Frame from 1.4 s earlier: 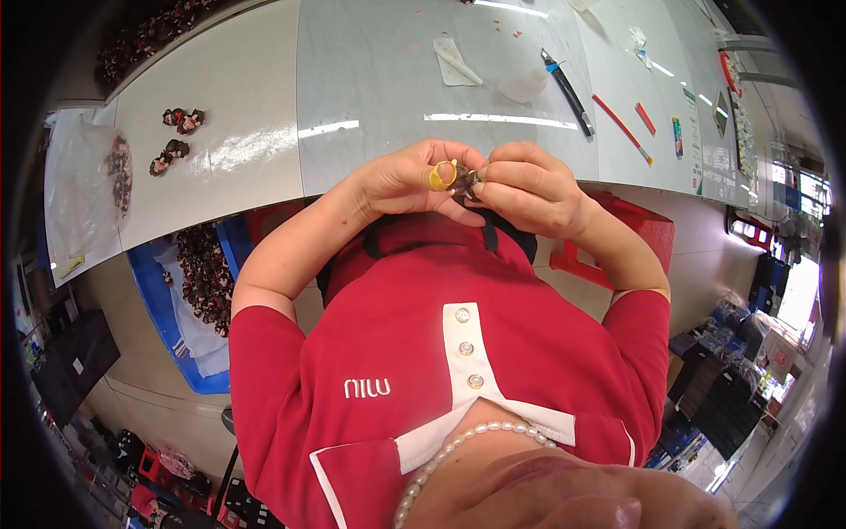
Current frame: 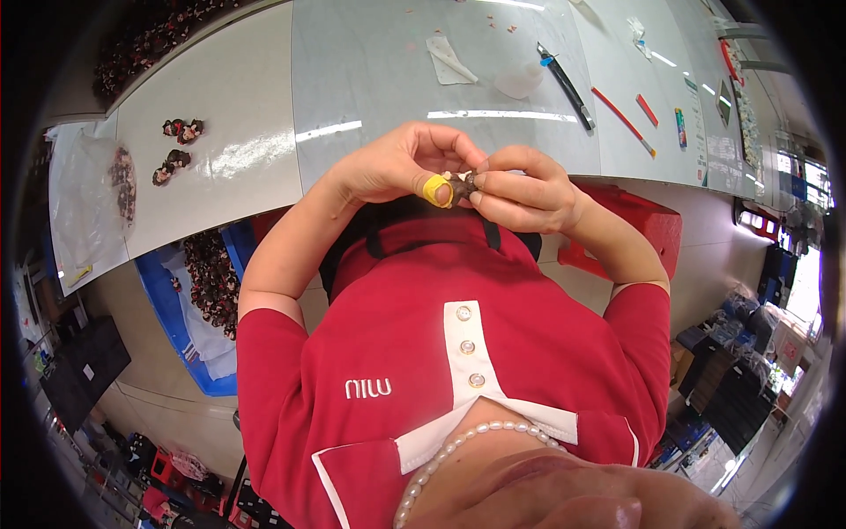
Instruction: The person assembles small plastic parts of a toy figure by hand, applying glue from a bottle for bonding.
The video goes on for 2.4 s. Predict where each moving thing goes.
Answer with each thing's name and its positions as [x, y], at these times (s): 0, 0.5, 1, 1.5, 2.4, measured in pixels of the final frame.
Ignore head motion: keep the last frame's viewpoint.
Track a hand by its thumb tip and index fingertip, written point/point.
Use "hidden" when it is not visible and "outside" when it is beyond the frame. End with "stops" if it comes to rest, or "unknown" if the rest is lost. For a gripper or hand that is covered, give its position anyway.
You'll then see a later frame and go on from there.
small dark brown toy figure: [460, 186] [461, 179] [463, 170] [461, 169] [448, 151]
left hand: [448, 196]/[482, 170] [450, 193]/[478, 157] [459, 192]/[485, 119] [462, 195]/[470, 153] [450, 169]/[451, 130]
right hand: [482, 182]/[491, 196] [480, 182]/[484, 186] [475, 158]/[484, 156] [475, 164]/[484, 159] [470, 171]/[475, 155]

